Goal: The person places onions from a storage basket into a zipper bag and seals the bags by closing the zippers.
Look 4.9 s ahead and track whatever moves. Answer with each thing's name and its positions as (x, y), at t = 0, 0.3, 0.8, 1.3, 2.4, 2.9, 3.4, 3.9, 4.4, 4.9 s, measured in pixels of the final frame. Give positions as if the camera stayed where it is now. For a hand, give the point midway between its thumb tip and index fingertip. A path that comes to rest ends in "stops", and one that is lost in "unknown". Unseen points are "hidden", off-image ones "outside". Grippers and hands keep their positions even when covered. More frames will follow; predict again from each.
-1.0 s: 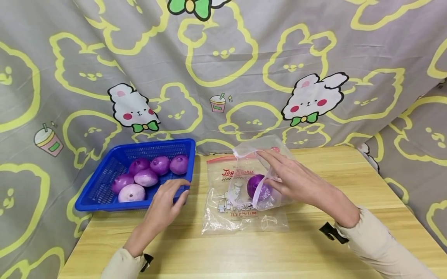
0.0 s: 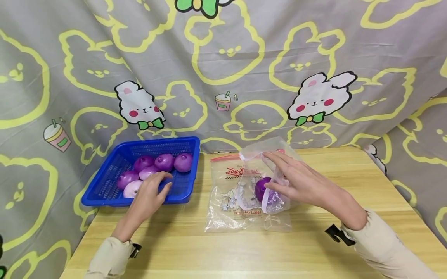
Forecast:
purple onion: (132, 190) (132, 190) (136, 189) (139, 188) (132, 180) (130, 178) (134, 173) (146, 169) (164, 166) (191, 174)
left hand: (170, 182) (162, 180) (153, 179) (140, 186) (132, 179) (129, 176) (132, 172) (143, 171) (160, 169) (188, 177)
right hand: (266, 170) (268, 166) (267, 166) (268, 166) (274, 165) (272, 163) (271, 163) (272, 164) (272, 162) (267, 163)

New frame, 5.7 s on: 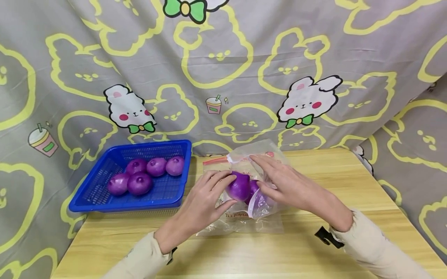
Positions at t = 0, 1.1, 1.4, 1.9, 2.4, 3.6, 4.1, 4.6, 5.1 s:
frosted zipper bag: (260, 178) (258, 177) (268, 169) (277, 168) (291, 169) (280, 186) (279, 185) (280, 187) (276, 188)
purple onion: (239, 187) (247, 164) (255, 153) (265, 166) (288, 164) (268, 178) stops
left hand: (237, 190) (237, 195) (240, 195) (246, 163) (257, 180) (193, 200) (176, 193) (157, 183) (142, 179)
right hand: (255, 170) (256, 164) (273, 145) (304, 126) (306, 135) (273, 156) (272, 159) (272, 159) (267, 163)

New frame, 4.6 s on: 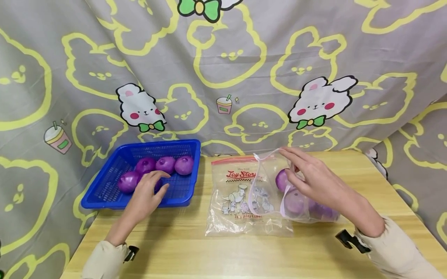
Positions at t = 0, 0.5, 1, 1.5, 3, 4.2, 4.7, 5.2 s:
purple onion: (145, 178) (151, 182) (155, 185) (155, 181) (164, 171) (195, 179) (218, 187) (251, 201)
left hand: (167, 183) (152, 178) (156, 182) (155, 180) (165, 173) (197, 187) (216, 194) (253, 210)
right hand: (285, 161) (280, 164) (278, 166) (283, 166) (289, 164) (287, 165) stops

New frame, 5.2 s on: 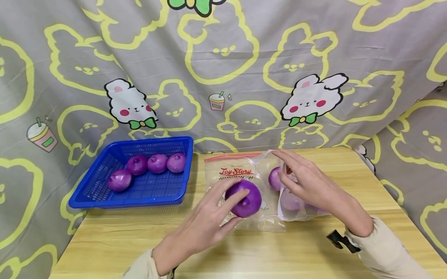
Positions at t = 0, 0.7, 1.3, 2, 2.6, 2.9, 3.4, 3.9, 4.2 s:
purple onion: (243, 198) (278, 205) stops
left hand: (246, 207) (254, 213) (236, 204) (204, 182) (187, 167) (181, 165) (177, 164) (178, 165) (177, 170)

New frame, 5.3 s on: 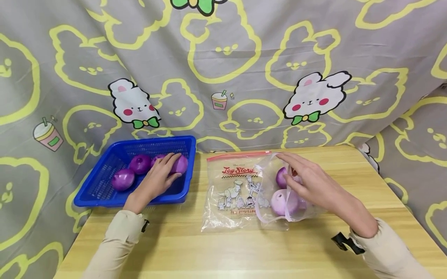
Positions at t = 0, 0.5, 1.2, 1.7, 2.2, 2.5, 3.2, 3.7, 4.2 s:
purple onion: (179, 164) (178, 161) (179, 160) (185, 164) (194, 166) (205, 173) (240, 183) (263, 190) (269, 186)
left hand: (179, 165) (178, 163) (180, 163) (188, 167) (197, 171) (209, 178) (241, 190) (267, 201) (272, 195)

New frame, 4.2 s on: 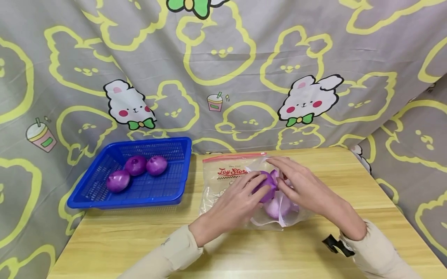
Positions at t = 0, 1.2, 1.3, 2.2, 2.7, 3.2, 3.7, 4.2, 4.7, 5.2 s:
frosted zipper bag: (281, 194) (279, 196) (279, 195) (319, 193) (313, 190) (306, 178) (291, 177) (277, 173) (280, 173) (286, 169)
purple onion: (263, 187) (271, 183) (271, 183) (276, 183) (279, 183) (273, 186) (253, 186) (240, 184) (246, 188) (253, 182)
left hand: (266, 195) (248, 183) (247, 180) (275, 173) (280, 162) (278, 145) (267, 137) (245, 130) (238, 134) (232, 137)
right hand: (273, 170) (273, 173) (273, 174) (277, 174) (283, 165) (283, 150) (272, 144) (284, 146) (304, 146) (347, 149)

